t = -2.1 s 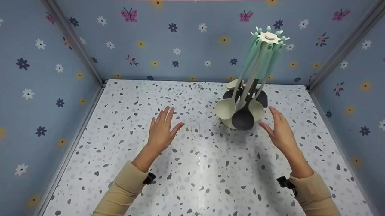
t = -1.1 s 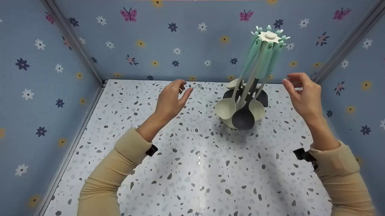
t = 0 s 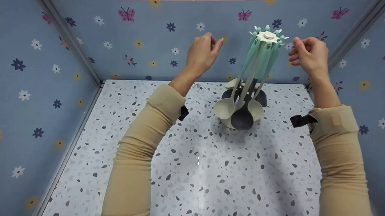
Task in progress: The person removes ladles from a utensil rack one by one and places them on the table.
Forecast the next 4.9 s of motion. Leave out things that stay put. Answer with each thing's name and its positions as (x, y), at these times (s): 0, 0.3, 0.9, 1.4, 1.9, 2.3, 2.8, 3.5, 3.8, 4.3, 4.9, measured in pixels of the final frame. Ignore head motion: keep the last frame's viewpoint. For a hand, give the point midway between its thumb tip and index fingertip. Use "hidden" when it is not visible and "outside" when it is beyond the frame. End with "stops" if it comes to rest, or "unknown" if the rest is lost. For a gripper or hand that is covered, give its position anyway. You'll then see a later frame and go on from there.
cream utensil rack with hooks: (249, 81) (249, 81) (249, 81) (249, 81) (249, 80) (249, 81) (248, 81) (240, 84) (233, 86) (224, 90) (214, 95)
black ladle with mint handle: (250, 94) (250, 94) (250, 94) (250, 94) (249, 93) (249, 93) (249, 94) (241, 98) (234, 100) (226, 105) (217, 110)
cream ladle with mint handle: (260, 88) (260, 88) (260, 88) (260, 88) (259, 87) (259, 87) (258, 88) (251, 91) (244, 93) (235, 96) (227, 102)
black spoon with mint handle: (262, 95) (262, 95) (262, 95) (262, 95) (262, 95) (262, 95) (261, 95) (254, 97) (249, 98) (240, 101) (232, 104)
left hand: (216, 42) (228, 35) (242, 30) (246, 31) (246, 29) (246, 30) (242, 31) (233, 35) (225, 37) (213, 41) (200, 47)
right hand: (288, 41) (285, 38) (279, 36) (278, 36) (277, 37) (278, 37) (281, 39) (272, 41) (263, 42) (252, 45) (239, 50)

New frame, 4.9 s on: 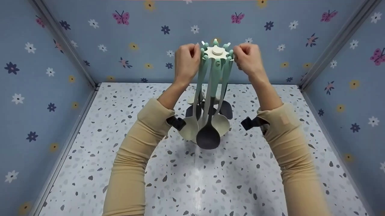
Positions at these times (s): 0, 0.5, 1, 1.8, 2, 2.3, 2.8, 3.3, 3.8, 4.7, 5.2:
black spoon with mint handle: (226, 104) (223, 91) stops
right hand: (232, 51) (228, 52) (226, 52) (230, 62) (231, 69) (230, 83) (217, 106) (204, 117) (201, 115) (201, 116) (203, 119)

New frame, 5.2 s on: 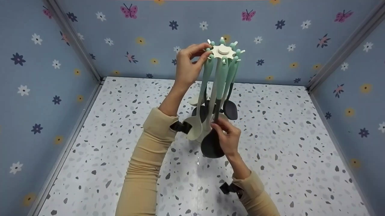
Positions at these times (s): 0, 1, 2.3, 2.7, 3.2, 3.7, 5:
black ladle with mint handle: (217, 113) (241, 119) (240, 129) (238, 131) (238, 132) (239, 134) (239, 151)
right hand: (209, 119) (231, 130) (234, 132) (232, 133) (232, 135) (231, 136) (233, 127)

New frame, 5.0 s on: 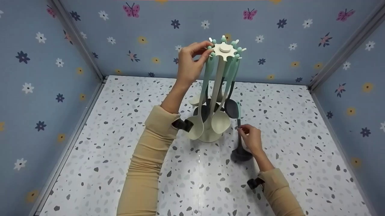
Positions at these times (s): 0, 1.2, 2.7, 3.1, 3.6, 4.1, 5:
cream ladle with mint handle: (224, 98) (224, 98) (226, 99) (229, 100) (244, 104) (256, 109) (264, 121)
right hand: (234, 125) (218, 105) (216, 107) (219, 108) (233, 111) (247, 115) (258, 123)

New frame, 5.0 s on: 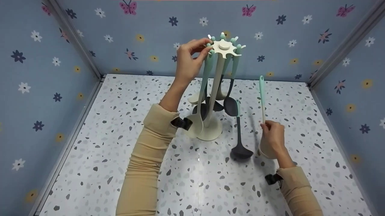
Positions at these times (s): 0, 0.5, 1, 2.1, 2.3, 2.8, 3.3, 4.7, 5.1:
cream ladle with mint handle: (264, 118) (264, 122) (261, 126) (258, 129) (257, 129) stops
right hand: (257, 120) (258, 125) (257, 128) (254, 130) (254, 131) (254, 132) (253, 121) (227, 88) (223, 85)

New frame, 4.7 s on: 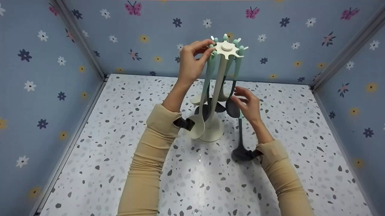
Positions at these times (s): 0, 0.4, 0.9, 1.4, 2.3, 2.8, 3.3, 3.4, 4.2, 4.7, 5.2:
black spoon with mint handle: (234, 85) (234, 85) (234, 85) (236, 85) (244, 85) (256, 88) (268, 97) (270, 98) (280, 114) (281, 122) (281, 127)
right hand: (230, 90) (226, 87) (226, 88) (229, 88) (236, 88) (248, 92) (260, 98) (262, 100) (274, 113) (275, 120) (276, 126)

